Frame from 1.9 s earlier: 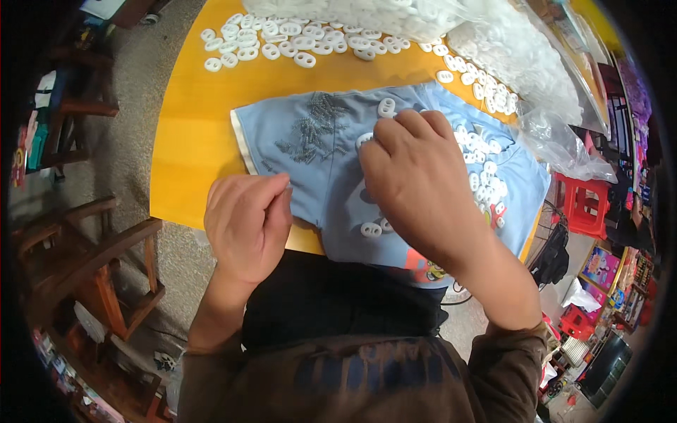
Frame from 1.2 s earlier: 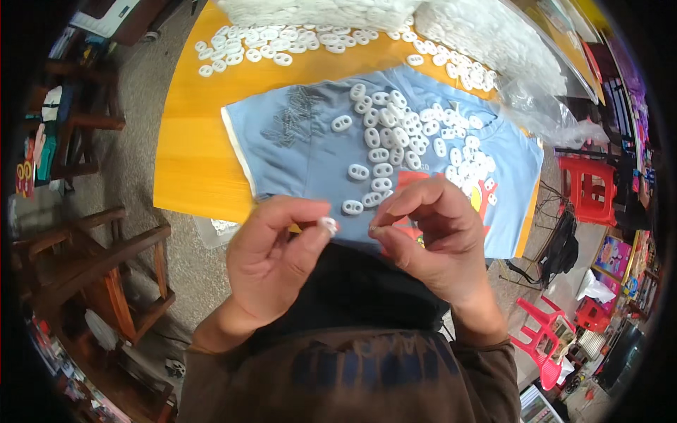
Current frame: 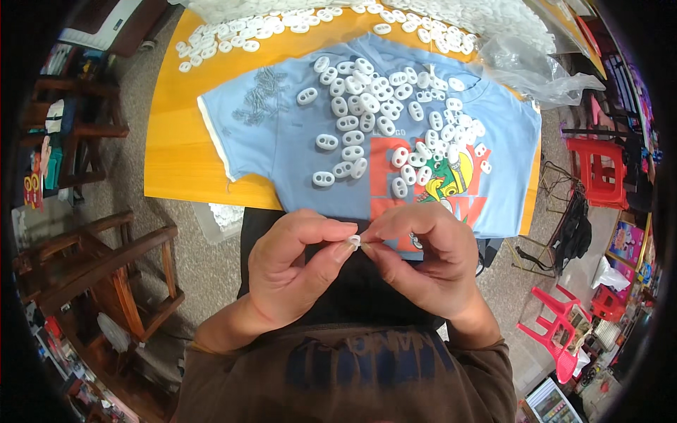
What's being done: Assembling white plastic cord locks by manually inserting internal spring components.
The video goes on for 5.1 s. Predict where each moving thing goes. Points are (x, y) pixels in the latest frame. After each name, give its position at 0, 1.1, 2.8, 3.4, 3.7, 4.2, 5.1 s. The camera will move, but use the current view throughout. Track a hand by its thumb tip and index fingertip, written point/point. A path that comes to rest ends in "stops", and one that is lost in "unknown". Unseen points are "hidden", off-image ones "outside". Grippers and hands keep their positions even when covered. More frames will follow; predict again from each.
white cord lock plunger: (353, 241) (336, 220) (348, 237) (353, 238) (359, 240) (363, 237) (362, 245)
small metal spring: (363, 242) (349, 225) (359, 237) (362, 239) (367, 240) hidden hidden
white oval cord lock housing: (343, 169) (343, 169) (376, 229) (381, 235) (380, 239) (375, 232) (370, 241)
left hand: (345, 247)/(346, 230) (329, 224)/(327, 207) (338, 242)/(340, 224) (343, 243)/(344, 223) (350, 243)/(351, 224) (353, 245)/(353, 227) (357, 260)/(353, 224)
right hand: (377, 251)/(385, 235) (390, 226)/(392, 212) (394, 241)/(373, 208) (393, 235)/(372, 220) (386, 235)/(369, 221) (375, 237)/(375, 214) (380, 244)/(374, 228)

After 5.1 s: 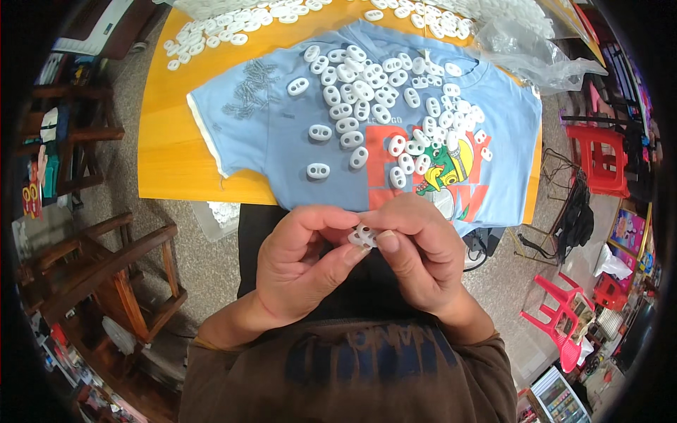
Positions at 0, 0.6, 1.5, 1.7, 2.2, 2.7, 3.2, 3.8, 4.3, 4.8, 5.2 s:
white cord lock plunger: (359, 239) (362, 244) (377, 261) (379, 263) (383, 263) (382, 277) (376, 275) (368, 273) (271, 247) hidden hidden
white oval cord lock housing: (367, 235) (371, 233) (383, 251) (384, 252) (385, 257) (386, 269) (379, 269) (370, 268) (265, 244) hidden hidden
left hand: (355, 254)/(349, 217) (357, 260)/(357, 214) (372, 276)/(361, 239) (373, 279)/(360, 244) (379, 272)/(367, 249) (376, 283)/(365, 257) (379, 279)/(371, 260) (367, 274)/(359, 253) (261, 249)/(252, 234) (225, 246)/(213, 233) (317, 170)/(329, 141)
right hand: (377, 238)/(370, 221) (371, 251)/(367, 214) (386, 271)/(372, 231) (389, 271)/(372, 232) (396, 263)/(380, 237) (398, 290)/(369, 251) (394, 283)/(372, 255) (382, 294)/(351, 256) (341, 278)/(336, 247) (310, 286)/(289, 281) (320, 277)/(305, 264)

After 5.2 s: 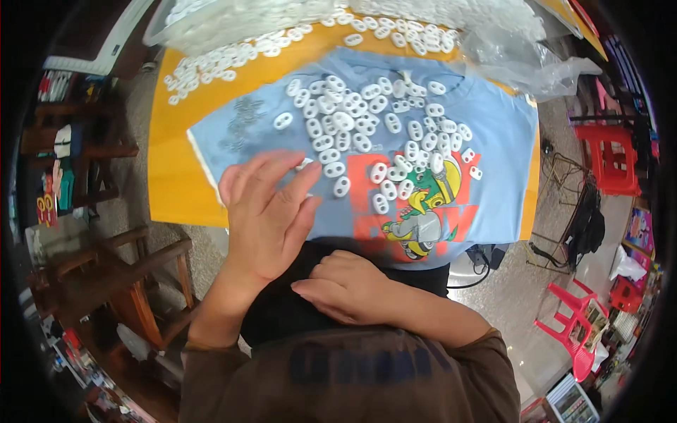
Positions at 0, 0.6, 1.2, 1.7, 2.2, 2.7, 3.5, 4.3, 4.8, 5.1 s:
white cord lock plunger: hidden hidden hidden hidden (278, 176) (226, 187) (222, 134) (233, 171) (226, 171) (226, 169)
left hand: (305, 201)/(313, 175) (339, 218)/(360, 187) (362, 151)/(380, 126) (399, 116)/(401, 105) (276, 181)/(277, 167) (223, 192)/(216, 182) (216, 141)/(215, 133) (228, 178)/(224, 168) (225, 177)/(217, 168) (224, 174)/(216, 165)
right hand: (315, 296)/(298, 286) (313, 286)/(301, 272) (311, 286)/(294, 272) (311, 285)/(299, 274) (441, 265)/(441, 242) (480, 184)/(487, 165) (389, 186)/(377, 161) (334, 169)/(309, 130) (286, 132)/(265, 113) (289, 129)/(267, 116)

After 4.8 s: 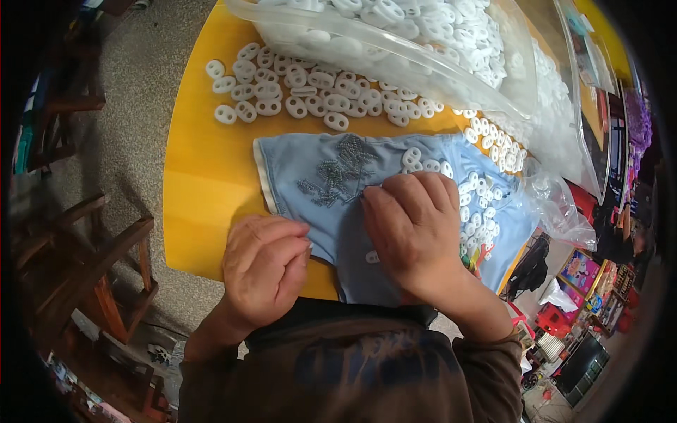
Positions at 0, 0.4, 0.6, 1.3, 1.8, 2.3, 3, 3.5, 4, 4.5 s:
small metal spring: hidden hidden (386, 234) (402, 269) (413, 294) (399, 285) (399, 283) (406, 293) (419, 303) (446, 303)
left hand: (301, 245)/(302, 242) (301, 243)/(301, 239) (293, 243)/(293, 239) (411, 294)/(433, 286) (396, 293)/(414, 288) (390, 287)/(386, 278) (384, 284)/(387, 276) (382, 288)/(390, 289) (367, 276)/(378, 275) (345, 228)/(352, 215)
right hand: (380, 212)/(372, 193) (387, 213)/(382, 205) (387, 247)/(391, 243) (440, 298)/(425, 292) (421, 299)/(422, 293) (407, 288)/(418, 285) (411, 296)/(409, 283) (412, 294)/(427, 293) (426, 304)/(422, 295) (452, 303)/(450, 298)

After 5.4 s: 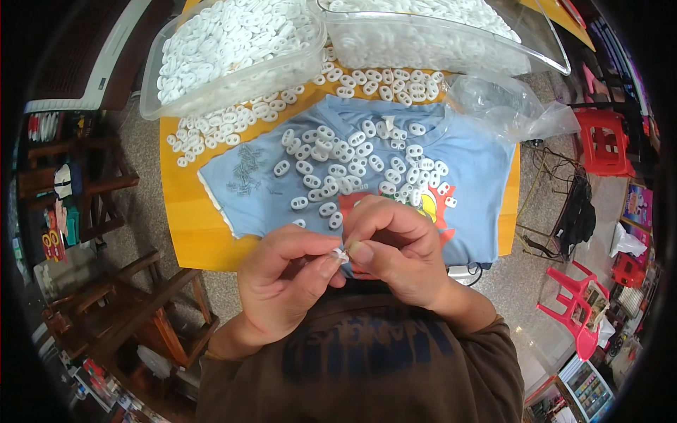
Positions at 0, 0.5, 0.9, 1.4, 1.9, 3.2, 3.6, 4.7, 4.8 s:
white cord lock plunger: (340, 255) (339, 255) (340, 254) (341, 254) (299, 239) (267, 163) (499, 365) outside (346, 379)
white oval cord lock housing: hidden hidden hidden hidden (402, 218) hidden hidden hidden (416, 294)
left hand: (332, 264)/(332, 243) (327, 263)/(330, 242) (331, 261)/(333, 242) (333, 263)/(339, 246) (293, 240)/(292, 226) (254, 171)/(260, 149) (492, 365)/(503, 357) outside (333, 376)/(334, 377)
right hand: (355, 250)/(357, 247) (355, 254)/(353, 249) (353, 256)/(356, 251) (352, 256)/(353, 252) (417, 234)/(423, 220) (394, 227)/(390, 214) (374, 225)/(380, 214) (435, 244)/(423, 220) (438, 301)/(417, 272)

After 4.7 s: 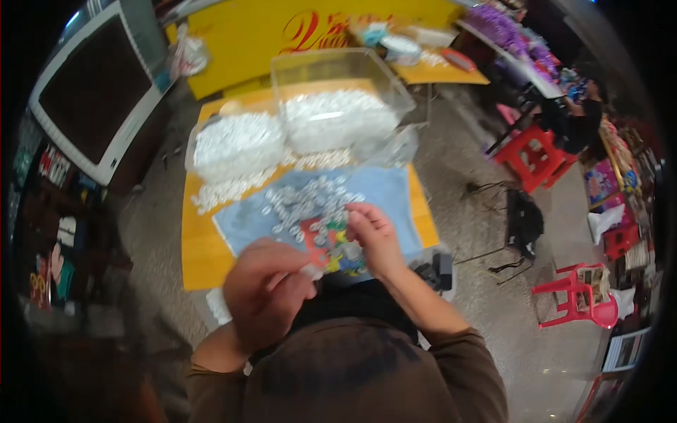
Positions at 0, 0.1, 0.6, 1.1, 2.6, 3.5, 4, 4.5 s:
white cord lock plunger: (312, 273) (308, 263) (319, 250) (328, 239) (338, 242) (331, 240) (336, 248) hidden
white oval cord lock housing: hidden (342, 226) (328, 236) (333, 225) (339, 235) (331, 236) (336, 244) hidden
left hand: (302, 277)/(304, 264) (301, 266)/(300, 255) (312, 254)/(310, 243) (323, 243)/(319, 230) (332, 255)/(330, 232) (329, 252)/(322, 237) (334, 260)/(324, 244) (329, 253)/(321, 240)
right hand: (353, 216)/(345, 210) (353, 221)/(339, 215) (340, 236)/(327, 225) (341, 231)/(333, 217) (343, 248)/(333, 226) (338, 239)/(329, 222) (343, 250)/(327, 228) (335, 248)/(321, 236)

